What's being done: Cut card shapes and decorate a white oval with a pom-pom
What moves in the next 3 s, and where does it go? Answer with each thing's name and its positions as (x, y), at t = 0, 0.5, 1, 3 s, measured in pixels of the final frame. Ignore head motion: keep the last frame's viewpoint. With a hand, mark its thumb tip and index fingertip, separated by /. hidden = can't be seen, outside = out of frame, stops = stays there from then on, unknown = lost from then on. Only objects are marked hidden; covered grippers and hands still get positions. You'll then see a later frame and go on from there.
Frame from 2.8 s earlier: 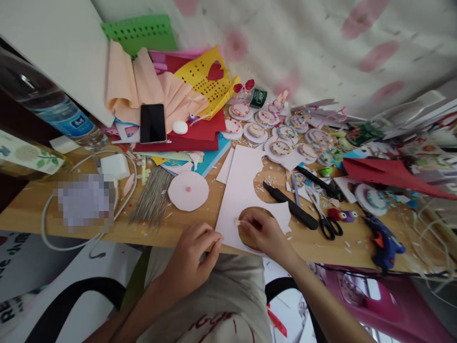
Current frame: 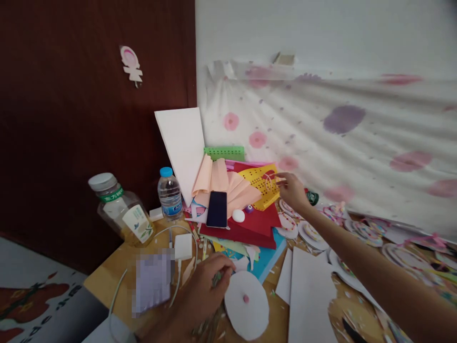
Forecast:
large pleated peach crepe paper: (223, 186) (223, 186) (224, 182) (236, 190)
left hand: (231, 271)/(239, 275) (206, 277)/(215, 277) (200, 256)/(209, 259) (259, 171)/(260, 159)
right hand: (278, 184)/(271, 177) (212, 179)/(216, 176) (213, 172)/(216, 170) outside

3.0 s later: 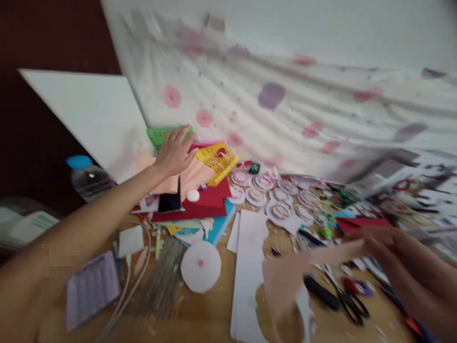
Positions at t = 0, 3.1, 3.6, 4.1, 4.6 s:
small peach crepe paper scrap: (289, 274) (217, 273) stops
right hand: (368, 250)/(355, 247) (228, 300)/(213, 277) stops

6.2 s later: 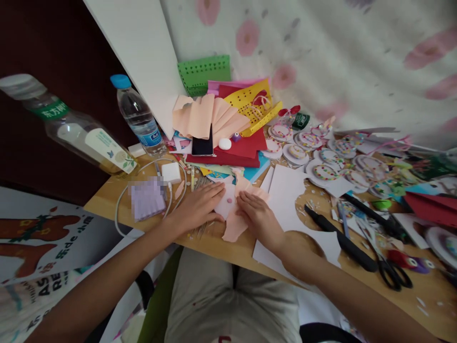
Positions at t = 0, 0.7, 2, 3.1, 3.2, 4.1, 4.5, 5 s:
white card oval with pink pom-pom: (227, 200) (227, 200) (225, 200) (227, 202) (229, 200) (244, 218) (249, 226) (243, 222)
small peach crepe paper scrap: (241, 208) (240, 210) (239, 212) (245, 208) (250, 214) (264, 234) (267, 214) (267, 246)
left hand: (224, 221)/(227, 191) (223, 220)/(226, 191) (225, 222)/(228, 195) (230, 219)/(233, 192) (238, 224)/(232, 182) (253, 254)/(236, 189) (245, 246)/(237, 192) (244, 259)/(231, 189)
right hand: (240, 209)/(232, 199) (244, 209)/(238, 208) (247, 199)/(243, 201) (245, 204)/(246, 210) (253, 208)/(252, 212) (264, 232)/(265, 228) (277, 208)/(279, 219) (282, 226)/(281, 227)

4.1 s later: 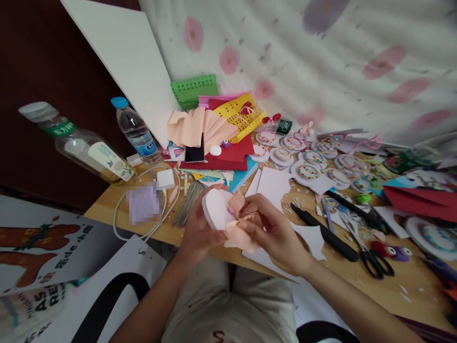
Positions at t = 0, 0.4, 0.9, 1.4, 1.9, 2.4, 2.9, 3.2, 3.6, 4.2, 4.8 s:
white card oval with pink pom-pom: (221, 211) (226, 217) (219, 213) (218, 212) (229, 225) (228, 226) (231, 234) (233, 236) (230, 236) (225, 235) (231, 242)
small peach crepe paper scrap: (240, 224) (245, 208) (242, 234) (282, 196) (237, 232) (241, 237) (249, 255) (254, 253) (266, 241) (283, 196) (256, 248)
left hand: (226, 238)/(218, 188) (220, 232)/(220, 191) (216, 240)/(214, 188) (231, 242)/(208, 189) (246, 272)/(219, 200) (245, 269)/(217, 200) (248, 289)/(224, 204) (255, 287)/(226, 208) (251, 297)/(217, 207) (240, 299)/(212, 205) (253, 302)/(223, 212)
right hand: (240, 222)/(242, 219) (251, 202)/(256, 212) (254, 216)/(254, 217) (277, 196)/(280, 195) (253, 244)/(244, 241) (260, 250)/(250, 233) (253, 261)/(242, 251) (251, 259)/(252, 254) (263, 238)/(265, 224) (281, 195)/(286, 194) (248, 255)/(257, 240)

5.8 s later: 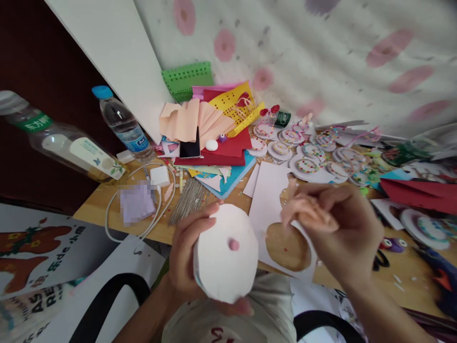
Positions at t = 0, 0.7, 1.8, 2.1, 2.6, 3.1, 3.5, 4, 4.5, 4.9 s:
white card oval with pink pom-pom: (226, 252) (221, 233) (212, 179) (212, 182) stops
small peach crepe paper scrap: (307, 211) (248, 235) (344, 232) (343, 230) (266, 230) (266, 225) (266, 227) (264, 229) (263, 235) (278, 236)
white card sheet with oval cutouts: (268, 212) (268, 212) (268, 212) (268, 212) (268, 212) (268, 212) (268, 212) (268, 212) (268, 212) (282, 224)
left hand: (257, 325)/(215, 220) (248, 301)/(210, 204) (222, 197)/(207, 166) (216, 200)/(203, 174) (244, 254)/(256, 246) (259, 263)/(270, 238) (261, 259)/(269, 237) (262, 262)/(269, 240) (239, 241)/(244, 236) (262, 234)/(262, 238)
right hand: (287, 217)/(318, 222) (257, 250)/(257, 241) (351, 239)/(350, 228) (351, 234)/(350, 226) (277, 241)/(265, 238) (270, 240)/(261, 235) (270, 232)/(263, 237) (272, 235)/(263, 239) (273, 239)/(264, 242) (287, 239)/(282, 236)

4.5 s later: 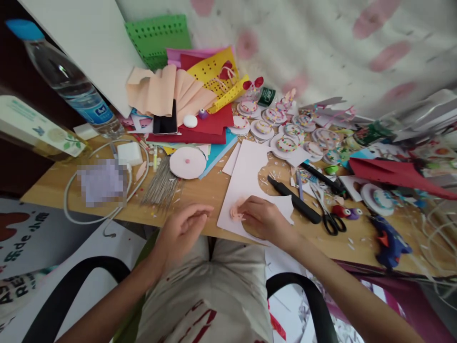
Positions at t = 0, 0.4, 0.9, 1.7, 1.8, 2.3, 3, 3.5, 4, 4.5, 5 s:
small peach crepe paper scrap: (236, 211) (248, 209) (276, 181) (275, 177) (272, 178) (269, 180) (270, 177) (272, 177) (256, 192) (241, 213) (282, 173)
white card sheet with oval cutouts: (245, 189) (249, 189) (266, 182) (266, 182) (266, 182) (266, 182) (266, 182) (266, 182) (254, 178) (242, 185) (236, 188)
left hand: (209, 216)/(215, 211) (232, 207)/(233, 212) (238, 231)/(247, 217) (232, 240)/(243, 211) (232, 239)/(242, 212) (234, 235)/(244, 211) (234, 238)/(242, 211) (238, 232)/(241, 214) (233, 220)/(236, 225) (231, 223)/(229, 236) (219, 220)/(219, 234)
right hand: (245, 214)/(237, 217) (256, 210)/(252, 209) (282, 186)/(280, 179) (281, 181)/(280, 175) (278, 181)/(278, 176) (276, 184)/(274, 178) (277, 180)/(275, 176) (278, 180)/(277, 176) (263, 194)/(259, 192) (248, 216)/(239, 212) (276, 182)/(277, 176)

